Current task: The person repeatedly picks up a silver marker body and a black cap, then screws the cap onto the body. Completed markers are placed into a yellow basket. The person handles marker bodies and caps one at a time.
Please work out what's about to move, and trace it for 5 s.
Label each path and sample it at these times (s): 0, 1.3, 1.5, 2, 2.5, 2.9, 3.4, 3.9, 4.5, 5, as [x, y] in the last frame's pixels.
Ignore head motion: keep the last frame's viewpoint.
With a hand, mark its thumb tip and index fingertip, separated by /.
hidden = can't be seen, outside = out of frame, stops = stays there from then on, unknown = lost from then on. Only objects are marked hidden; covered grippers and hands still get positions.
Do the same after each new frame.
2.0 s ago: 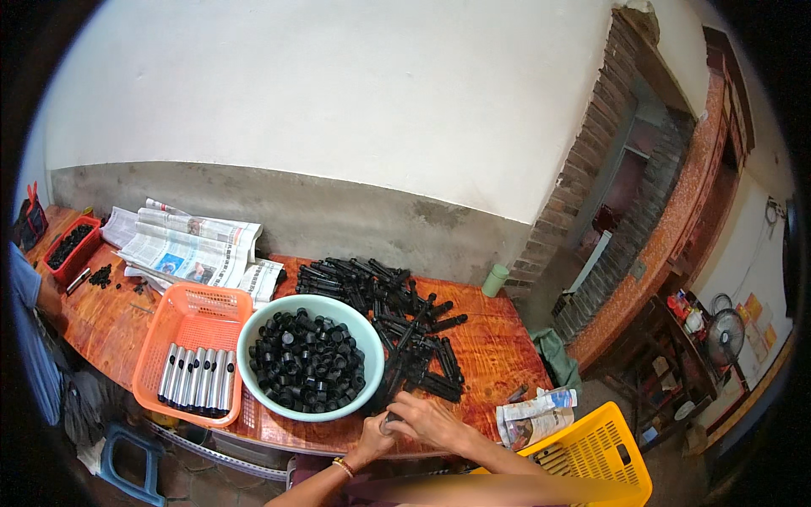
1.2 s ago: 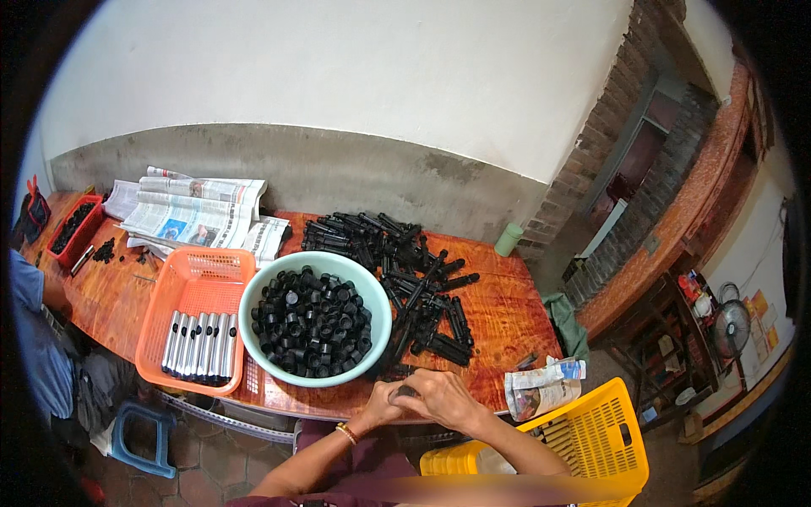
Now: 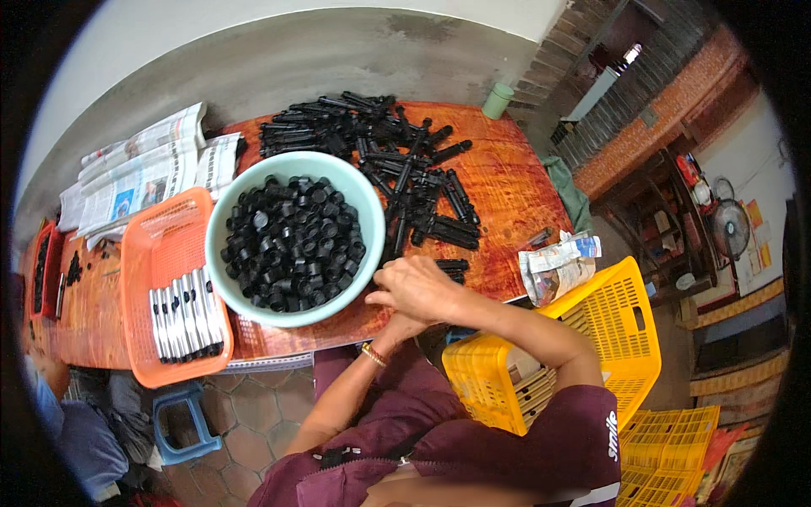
silver marker with black cap: hidden hidden hidden hidden [418, 304] [221, 330] [160, 320] hidden hidden hidden
left hand: [443, 310]/[441, 293] [444, 310]/[446, 288] [437, 310]/[438, 289] [443, 308]/[435, 289] [432, 308]/[421, 301] [235, 341]/[222, 313] [167, 313]/[159, 307] [227, 339]/[222, 316] [415, 315]/[413, 309] [414, 309]/[412, 307]
right hand: [373, 303]/[389, 288] [388, 304]/[394, 296] [382, 317]/[390, 308] [366, 311]/[382, 300] [408, 260]/[400, 247] [436, 290]/[428, 276] [428, 298]/[424, 285] [475, 290]/[472, 277] [544, 381]/[546, 388] [508, 367]/[533, 359]

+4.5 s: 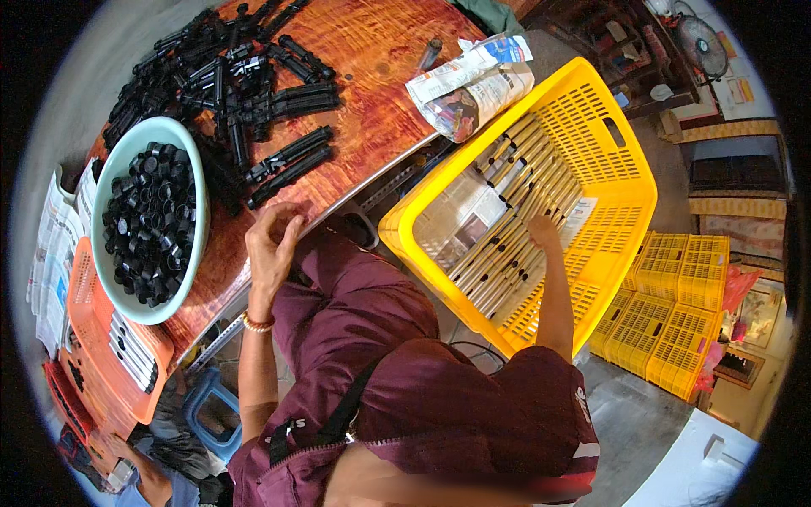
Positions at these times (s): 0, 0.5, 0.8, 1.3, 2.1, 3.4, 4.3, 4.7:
silver marker body tube: hidden hidden [500, 206] [379, 221] [246, 261] [185, 236] [221, 228] [228, 226]
long black plastic marker insert: [290, 176] [290, 176] [290, 176] [290, 176] [293, 183] [280, 240] [324, 267] [323, 264]
left hand: [297, 218]/[295, 210] [295, 211]/[293, 208] [296, 212]/[294, 211] [304, 227]/[321, 217] [253, 272]/[269, 262] [166, 216]/[188, 227] [218, 201]/[233, 222] [226, 197]/[241, 220]
right hand: [521, 221]/[526, 227] [473, 215]/[499, 198] [499, 206]/[513, 197] [422, 230]/[391, 208] [308, 178]/[301, 166] [288, 249]/[292, 249] [296, 249]/[307, 257] [300, 247]/[316, 259]

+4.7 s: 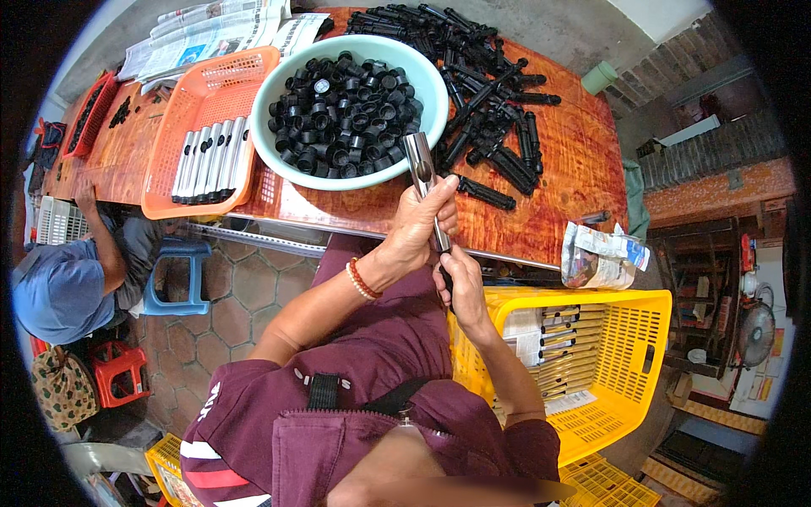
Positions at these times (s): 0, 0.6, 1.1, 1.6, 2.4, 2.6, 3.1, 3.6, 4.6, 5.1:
silver marker body tube: [428, 191] [420, 200] [410, 165] [375, 180] [392, 159] [311, 135] [375, 161] [393, 189] [391, 190] [419, 200]
long black plastic marker insert: [447, 279] [443, 266] [455, 254] [437, 244] [468, 241] [402, 179] [449, 225] [440, 242] [434, 244] hidden
left hand: [450, 176]/[440, 199] [441, 182]/[432, 206] [397, 130]/[422, 155] [388, 144]/[375, 174] [403, 116]/[383, 155] [299, 90]/[292, 129] [399, 132]/[385, 170] [404, 153]/[389, 182] [402, 162]/[389, 192] [448, 200]/[431, 211]
right hand: [444, 254]/[442, 271] [444, 257]/[440, 272] [442, 267]/[449, 264] [440, 259]/[454, 254] [547, 248]/[539, 157] [632, 297]/[630, 198] [529, 224]/[520, 164] [461, 235]/[456, 225] [417, 249]/[435, 249] [470, 227]/[471, 226]

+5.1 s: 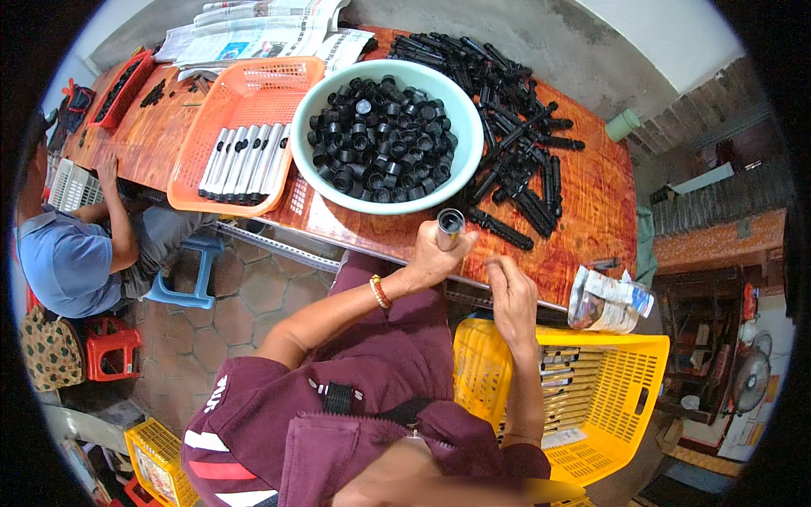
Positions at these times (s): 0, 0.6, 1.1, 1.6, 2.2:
silver marker body tube: [447, 232] [472, 236] [462, 231] [474, 233] [465, 233]
black plastic cap: hidden hidden hidden [500, 223] [481, 226]
left hand: [474, 236]/[457, 244] [483, 242]/[472, 236] [480, 235]/[467, 234] [483, 239]/[475, 231] [482, 237]/[475, 227]
right hand: [493, 264]/[493, 263] [449, 174]/[453, 164] [439, 180]/[434, 162] [497, 234]/[507, 219] [481, 240]/[492, 228]

